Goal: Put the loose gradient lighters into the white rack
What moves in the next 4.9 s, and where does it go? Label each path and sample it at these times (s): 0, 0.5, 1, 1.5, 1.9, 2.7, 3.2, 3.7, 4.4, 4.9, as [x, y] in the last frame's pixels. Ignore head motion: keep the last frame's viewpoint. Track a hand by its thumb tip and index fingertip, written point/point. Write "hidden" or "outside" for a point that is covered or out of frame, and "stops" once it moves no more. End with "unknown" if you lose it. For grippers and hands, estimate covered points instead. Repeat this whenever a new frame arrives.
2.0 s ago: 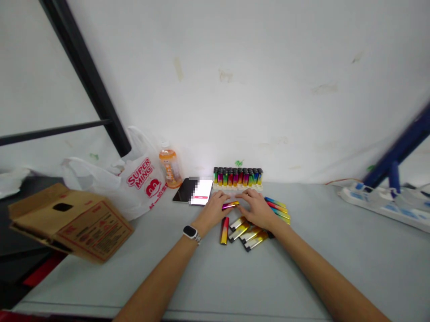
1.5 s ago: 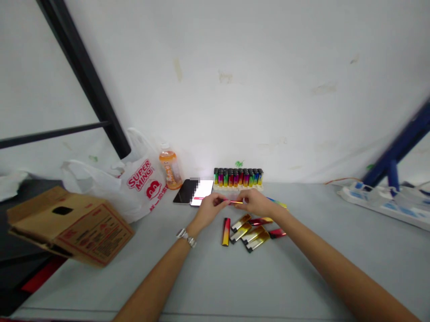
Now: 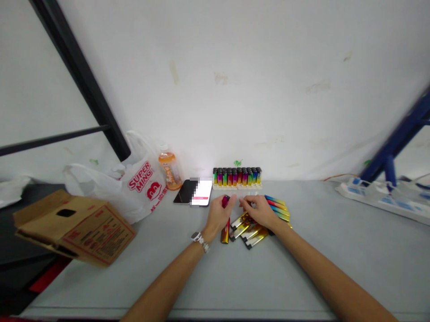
purple-gold gradient lighter: [225, 202] [226, 203] [225, 203] [225, 209] [218, 188] [215, 179] stops
left hand: [234, 196]/[228, 208] [232, 198]/[229, 209] [233, 196]/[229, 212] [217, 193]/[231, 212] [209, 190]/[215, 205] [222, 208]/[219, 219] [223, 208]/[219, 218] [224, 208]/[220, 218] [224, 209]/[221, 214] [254, 226]/[248, 212]
right hand: [241, 201]/[241, 210] [240, 202]/[241, 211] [239, 204]/[233, 195] [230, 211]/[224, 208] [221, 184]/[219, 183] [211, 174]/[211, 175] [211, 172]/[212, 174] [211, 172]/[212, 173] [218, 180]/[218, 177] [237, 184]/[234, 184]

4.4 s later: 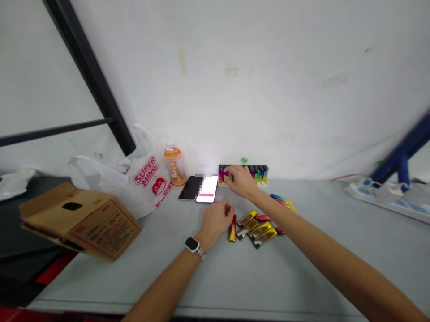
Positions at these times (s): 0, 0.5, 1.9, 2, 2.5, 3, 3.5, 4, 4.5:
red-gold gradient lighter: [279, 231] [279, 231] [279, 231] [268, 214] [256, 204] [258, 203] [250, 200] [250, 201] [259, 203]
bunch of yellow-gold lighters: [255, 229] [260, 229] [250, 201] [251, 201] [246, 203] stops
left hand: [232, 206]/[228, 212] [264, 225]/[257, 210] [251, 191]/[250, 193] [250, 192]/[250, 194] [251, 191]/[251, 189] unknown
right hand: [226, 177]/[225, 173] [244, 181]/[241, 182] [261, 201]/[261, 201] [258, 210]/[263, 210] [248, 198]/[251, 201] [252, 198]/[253, 206] [251, 204]/[252, 211] [249, 203]/[251, 212] [257, 189]/[247, 197]

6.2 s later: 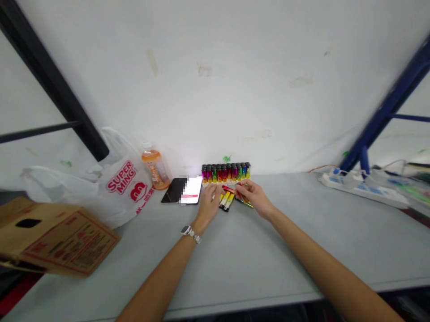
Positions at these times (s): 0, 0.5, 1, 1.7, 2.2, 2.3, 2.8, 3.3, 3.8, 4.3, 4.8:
red-gold gradient lighter: [241, 191] [230, 173] [230, 174] [230, 174] hidden hidden hidden [230, 174] stops
red-gold gradient lighter: [229, 190] [229, 190] [229, 190] [229, 190] [227, 189] [228, 189] [234, 187] [241, 193] [248, 192] [245, 193] [245, 193]
left hand: [220, 186]/[224, 195] [217, 187]/[220, 195] [218, 187]/[221, 196] [218, 187]/[221, 196] [216, 185]/[216, 194] [215, 185]/[215, 194] [214, 187]/[215, 196] [219, 189]/[218, 197] [220, 189]/[220, 198] [220, 189]/[220, 197] [228, 196]/[225, 191]
right hand: [237, 186]/[238, 189] [230, 172]/[228, 169] [228, 172]/[227, 170] [230, 171]/[229, 169] [224, 189]/[228, 185] [224, 191]/[227, 185] [230, 185]/[235, 184] [236, 185]/[238, 190] [237, 185]/[242, 199] [236, 191]/[238, 200] [233, 190]/[240, 201]

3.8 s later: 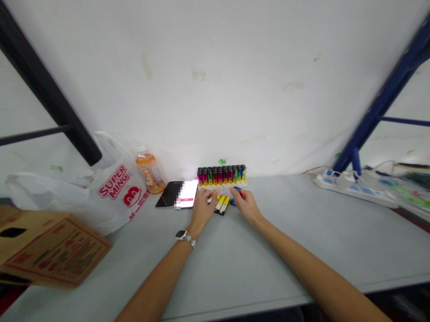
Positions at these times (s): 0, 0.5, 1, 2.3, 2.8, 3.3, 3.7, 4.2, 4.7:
red-gold gradient lighter: [242, 195] [239, 196] [238, 196] [240, 186] [240, 176] stops
left hand: [215, 192]/[215, 201] [215, 193]/[215, 201] [223, 199]/[220, 194] [226, 204]/[221, 196] stops
right hand: [231, 188]/[237, 202] [231, 195]/[233, 203] [228, 193]/[234, 204] [235, 184]/[236, 183] [240, 174]/[240, 172] [241, 173]/[238, 172] [241, 181]/[239, 173] [238, 191]/[242, 190] [234, 177]/[233, 182]

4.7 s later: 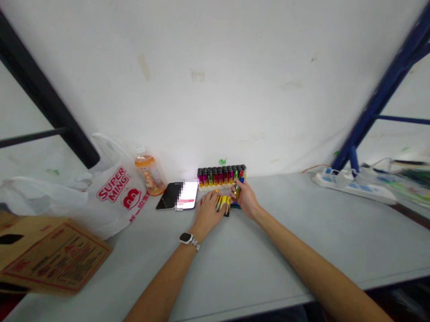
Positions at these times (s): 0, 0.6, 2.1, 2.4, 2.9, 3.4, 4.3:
blue-gold gradient lighter: [239, 188] [240, 196] [238, 192] [245, 182] [249, 175] stops
right hand: [236, 177]/[234, 182] [233, 194]/[234, 203] [231, 191]/[231, 192] [239, 183]/[240, 183] [248, 172]/[251, 172] [248, 173]/[249, 172] [241, 196]/[243, 196]

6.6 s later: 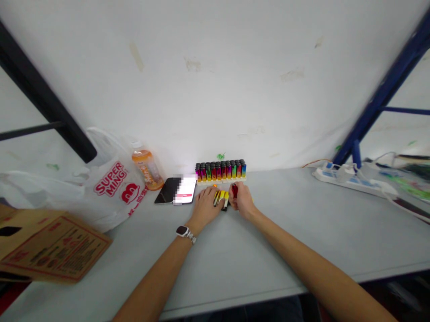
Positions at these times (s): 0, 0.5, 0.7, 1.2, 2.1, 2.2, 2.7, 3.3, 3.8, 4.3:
red-gold gradient lighter: [234, 191] [231, 190] [228, 190] [224, 173] stops
left hand: [222, 199]/[221, 191] [222, 200]/[221, 192] [222, 200]/[220, 192] [222, 199]/[220, 192] [219, 198]/[219, 193] [216, 197]/[217, 191] [214, 196]/[215, 191] [213, 196]/[215, 192] [211, 197]/[215, 191] [225, 192]/[228, 188]
right hand: [234, 182]/[233, 195] [230, 177]/[225, 190] [225, 181]/[225, 187] [225, 175]/[224, 171] [222, 170]/[219, 169] [222, 170]/[220, 169] [221, 171]/[219, 170] [226, 178]/[222, 167] [222, 212]/[222, 191] [223, 188]/[220, 187]

